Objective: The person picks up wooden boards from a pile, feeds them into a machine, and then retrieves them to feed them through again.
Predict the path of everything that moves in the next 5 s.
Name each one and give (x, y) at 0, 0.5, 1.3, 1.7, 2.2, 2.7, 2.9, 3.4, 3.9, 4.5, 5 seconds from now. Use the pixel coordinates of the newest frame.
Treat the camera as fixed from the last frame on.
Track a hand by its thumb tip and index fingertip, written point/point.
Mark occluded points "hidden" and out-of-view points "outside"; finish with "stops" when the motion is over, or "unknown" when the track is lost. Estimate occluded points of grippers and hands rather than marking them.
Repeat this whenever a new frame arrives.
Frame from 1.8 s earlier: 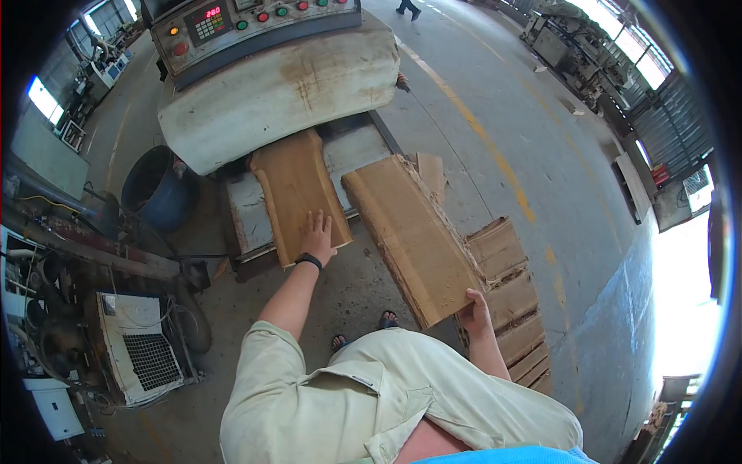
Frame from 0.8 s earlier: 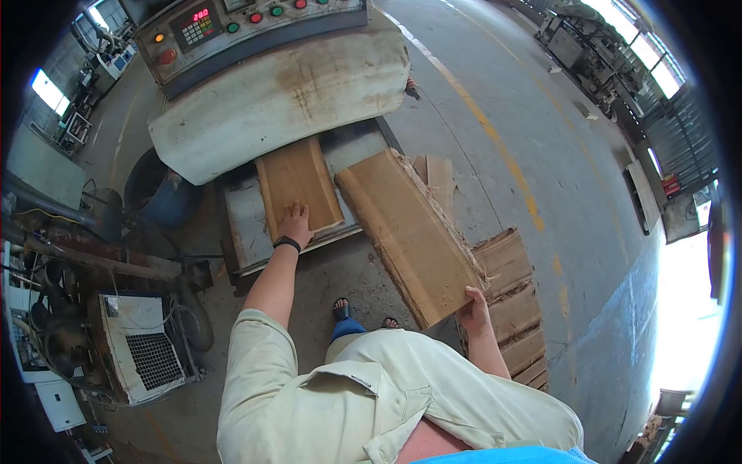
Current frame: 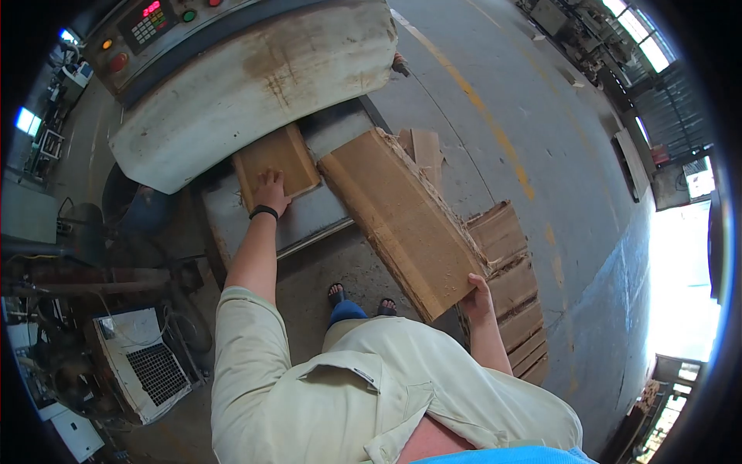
wide bark-edged wooden board: (402, 223) (399, 222) (347, 269) (319, 252) (281, 216) (287, 194) (290, 189) (284, 183) (276, 170) (266, 163) (267, 161)
left hand: (287, 200)/(280, 170) (279, 181)/(271, 159) (383, 299)/(390, 289) (329, 289)/(334, 285) (312, 279)/(289, 252) (307, 266)/(297, 239) (301, 257)/(292, 229) (292, 235)/(282, 209) (282, 218)/(274, 191) (272, 197)/(266, 170) (271, 180)/(265, 158)
right hand: (471, 275)/(462, 266) (465, 286)/(459, 274) (406, 311)/(397, 286) (382, 312)/(362, 289) (338, 276)/(325, 254) (329, 252)/(319, 232) (363, 242)/(357, 229) (428, 314)/(429, 307) (427, 294)/(428, 290) (422, 303)/(423, 299) (413, 350)/(417, 346)

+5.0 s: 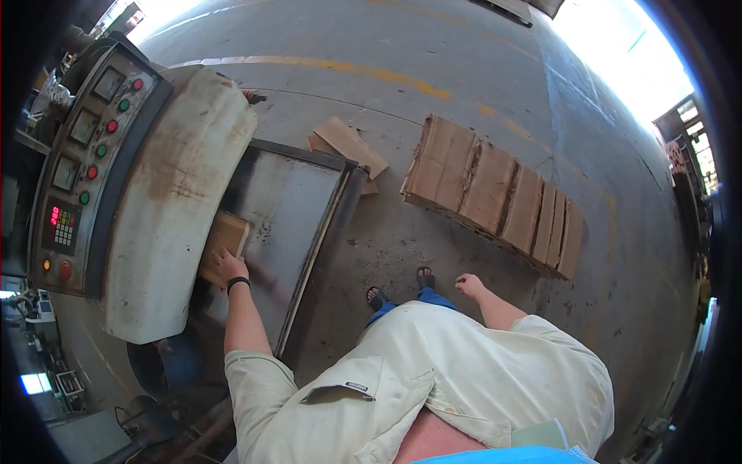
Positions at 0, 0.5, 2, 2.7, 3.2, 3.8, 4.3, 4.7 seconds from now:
left hand: (240, 258)/(223, 247) (372, 280)/(367, 265) (439, 269)/(431, 262) (430, 278)/(423, 276) (465, 237)/(455, 235) (424, 185)/(419, 196) (420, 185)/(418, 193) (427, 175)/(425, 182)
right hand: (456, 286)/(457, 281) (471, 308)/(471, 304) (529, 313)/(528, 310) (530, 288)/(528, 287) (533, 256)/(532, 256) (515, 266)/(514, 268) (495, 210)/(493, 211) (487, 202)/(487, 205)

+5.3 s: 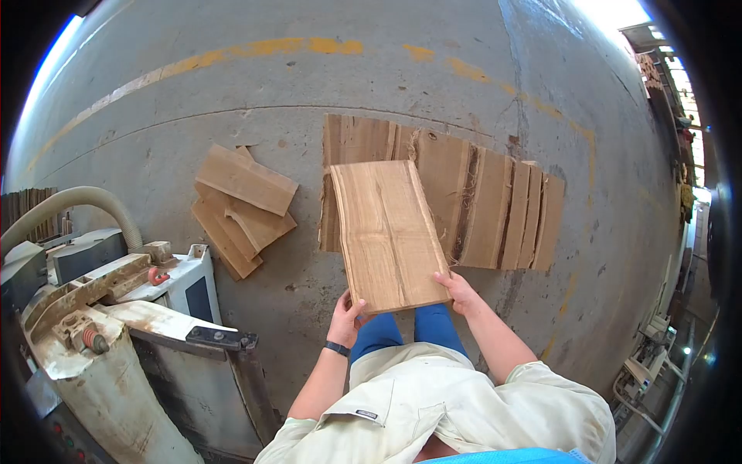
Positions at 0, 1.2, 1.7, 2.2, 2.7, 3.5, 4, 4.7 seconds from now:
wide wooden board with center crack: (388, 235) (353, 431) (285, 458) (245, 455) (239, 456) (205, 439) (197, 437) (188, 433)
left hand: (363, 300)/(357, 289) outside outside outside (304, 456)/(281, 457) (243, 439)/(221, 438) (227, 439)/(205, 436) (206, 432)/(189, 430)
right hand: (435, 274)/(431, 271) (442, 421)/(429, 403) (331, 460)/(322, 445) (296, 446)/(289, 426) (396, 367)/(397, 356) (417, 339)/(418, 328) (395, 354)/(397, 342) (408, 388)/(411, 381)

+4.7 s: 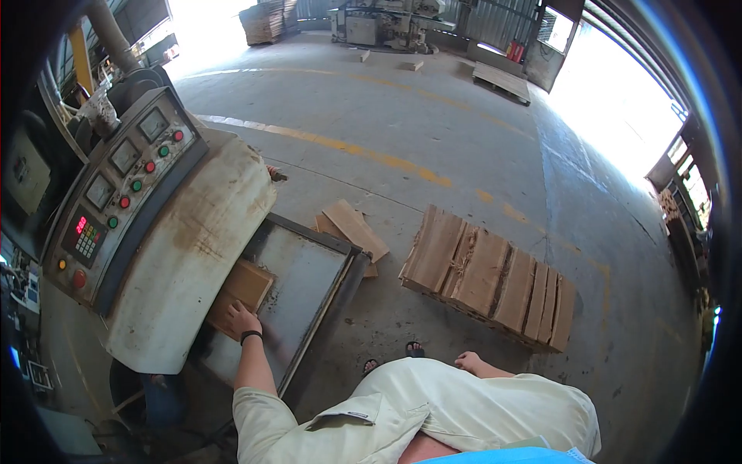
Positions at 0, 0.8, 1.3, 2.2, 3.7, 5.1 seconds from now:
narrow straight wooden plank: (536, 302) (536, 302) (536, 302) (536, 302) (538, 298) (537, 281)
left hand: (253, 315)/(237, 301) (402, 368)/(398, 359) (412, 404)/(406, 397) (452, 310)/(447, 307) (514, 317)/(509, 317) (532, 289)/(525, 286)
right hand: (454, 363)/(456, 361) (480, 382)/(482, 379) (507, 445)/(507, 446) (526, 363)/(526, 362) (538, 329)/(533, 337) (545, 320)/(558, 319)

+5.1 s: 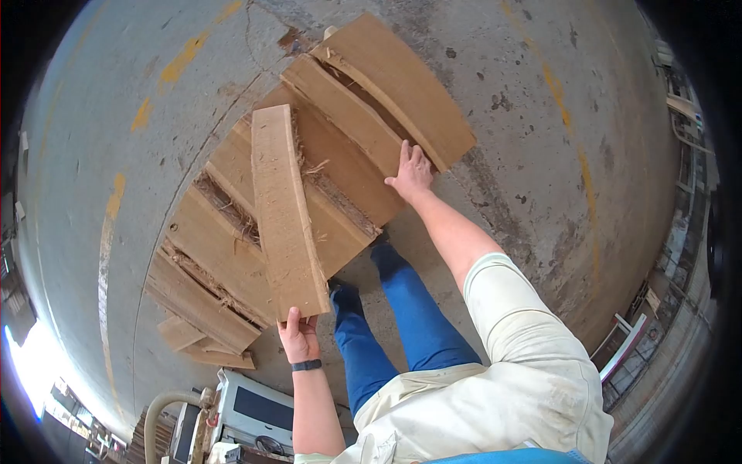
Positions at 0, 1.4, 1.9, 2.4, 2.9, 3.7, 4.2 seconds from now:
narrow straight wooden plank: (285, 211) (256, 419) outside outside outside outside outside
narrow wavy-edged wooden plank: (348, 115) (418, 325) (329, 377) outside outside outside outside
left hand: (295, 309)/(283, 298) (269, 456)/(260, 447) outside outside outside outside outside
right hand: (389, 181)/(410, 143) (434, 368)/(429, 360) (394, 435)/(378, 402) outside outside outside outside

